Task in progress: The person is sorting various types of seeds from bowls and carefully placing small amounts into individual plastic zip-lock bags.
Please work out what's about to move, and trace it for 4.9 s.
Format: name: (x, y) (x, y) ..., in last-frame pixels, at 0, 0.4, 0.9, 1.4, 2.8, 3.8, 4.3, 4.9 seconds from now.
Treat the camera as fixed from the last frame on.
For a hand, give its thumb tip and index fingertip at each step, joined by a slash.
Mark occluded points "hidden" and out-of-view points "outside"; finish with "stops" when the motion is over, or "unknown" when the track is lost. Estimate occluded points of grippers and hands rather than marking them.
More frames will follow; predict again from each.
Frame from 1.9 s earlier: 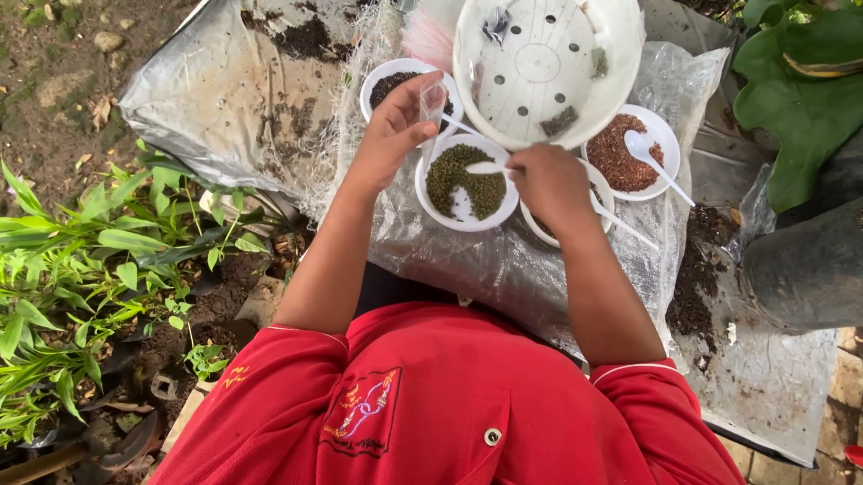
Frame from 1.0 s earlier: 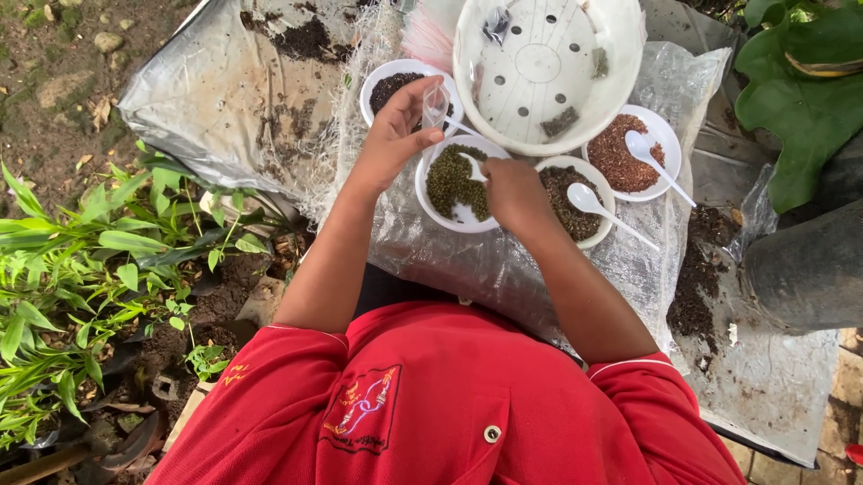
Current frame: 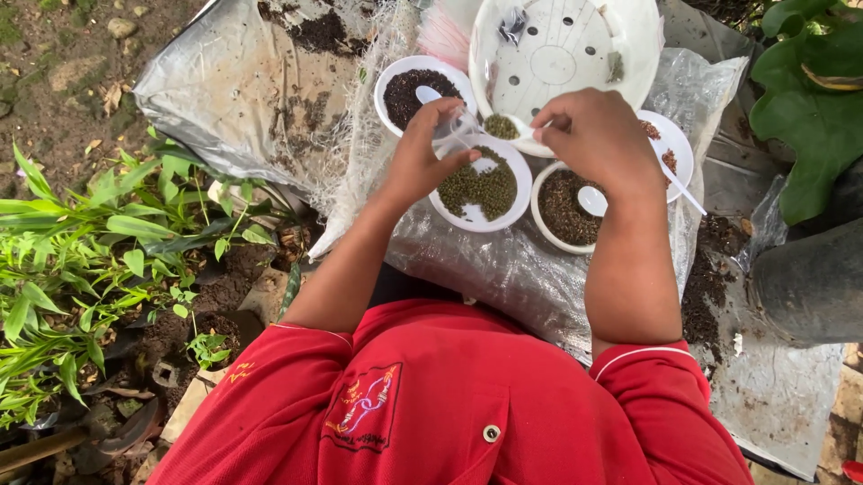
clear zip-lock bag for green beans: (460, 132) (468, 133) (463, 132) (437, 104) (510, 90) (499, 91) (503, 92) (492, 104)
white plastic spoon: (515, 131) (494, 124) (493, 116) (487, 172) (505, 166) stops
left hand: (477, 156)/(463, 109) (493, 154)/(475, 103) (490, 152)/(474, 104) (449, 103)/(437, 65) (499, 123)/(492, 77) (492, 124)/(493, 88) (485, 109)/(490, 89) (487, 110)/(490, 103)
right hand: (537, 132)/(530, 132) (512, 121)/(506, 125) (514, 115)/(504, 115) (509, 173)/(498, 172) (512, 108)/(513, 100) (497, 121)/(507, 95) (501, 114)/(502, 102) (501, 108)/(499, 101)

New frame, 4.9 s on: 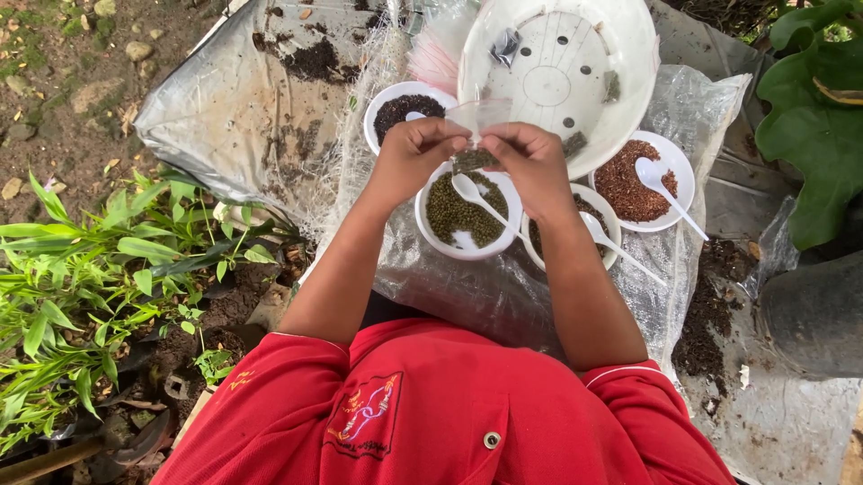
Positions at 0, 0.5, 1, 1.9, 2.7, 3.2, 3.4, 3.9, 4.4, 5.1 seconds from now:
clear zip-lock bag for green beans: (476, 135) (474, 148) (473, 160) (463, 130) (476, 93) (525, 94) (560, 98) (612, 89) (616, 84) (623, 74)
left hand: (469, 142)/(473, 135) (468, 152)/(470, 152) (474, 145)/(476, 143) (453, 140)/(458, 110) (459, 76)/(469, 94) (531, 71)/(537, 79) (562, 81)/(556, 81) (647, 55)/(604, 56) (679, 69)/(637, 51) (441, 19)/(426, 29)
right hand: (486, 138)/(484, 131) (476, 143)/(479, 137) (481, 141)/(481, 133) (471, 160)/(474, 145) (503, 158)/(508, 138) (477, 199)/(485, 157) (494, 186)/(511, 153) (511, 176)/(538, 194) (505, 185)/(515, 181) (490, 185)/(502, 178)

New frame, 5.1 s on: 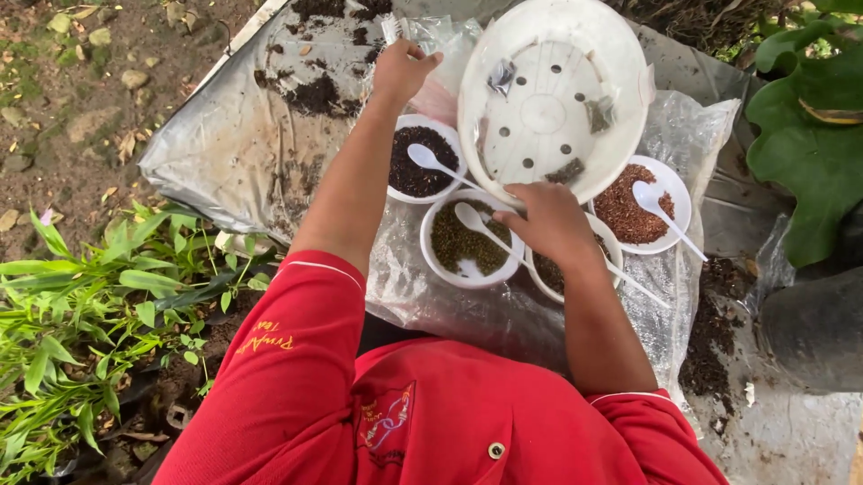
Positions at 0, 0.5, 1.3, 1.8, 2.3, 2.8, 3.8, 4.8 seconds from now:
clear empty zip-lock bag: hidden (425, 68) (440, 93) (504, 154) stops
left hand: (439, 54)/(424, 62) (430, 60)/(427, 67) (440, 108)/(439, 104) (507, 159)/(500, 127) (509, 156)/(489, 124) (509, 160)/(515, 154) (508, 153)/(509, 162) (515, 189)/(503, 195)
right hand: (493, 216)/(505, 208) (495, 212)/(507, 213) (509, 191)/(515, 162) (509, 178)/(520, 148) (518, 167)/(512, 157) (516, 165)/(515, 148) (514, 169)/(509, 154) (524, 162)/(511, 159)

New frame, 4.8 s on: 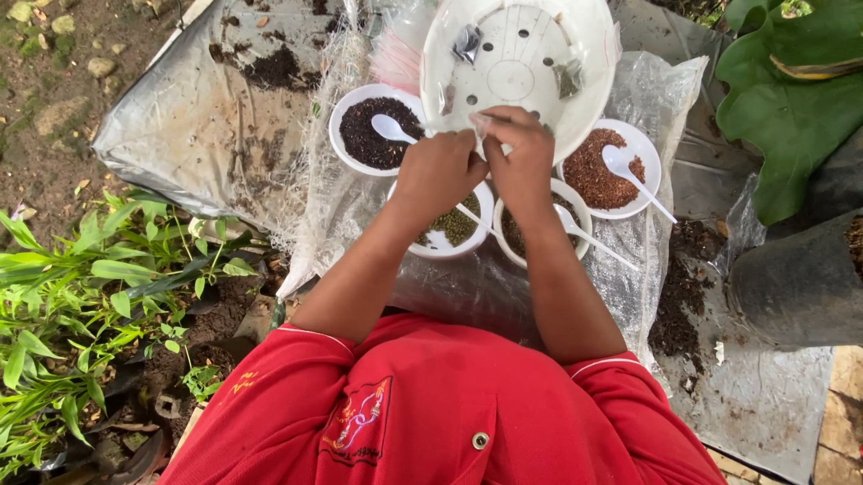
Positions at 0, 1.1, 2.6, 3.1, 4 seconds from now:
clear empty zip-lock bag: (461, 127) (467, 118) (328, 114) (305, 130) (330, 112)
white plastic spoon: (396, 132) (396, 132) (372, 135) (356, 116) (365, 123)
left hand: (476, 158)/(465, 164) (416, 139)/(412, 68) (345, 135)/(305, 82) (259, 117)/(305, 86) (344, 131)/(313, 80)
right hand: (482, 128)/(468, 125) (488, 129)/(489, 99) (414, 141)/(416, 153) (406, 129)/(408, 137) (407, 140)/(395, 142)

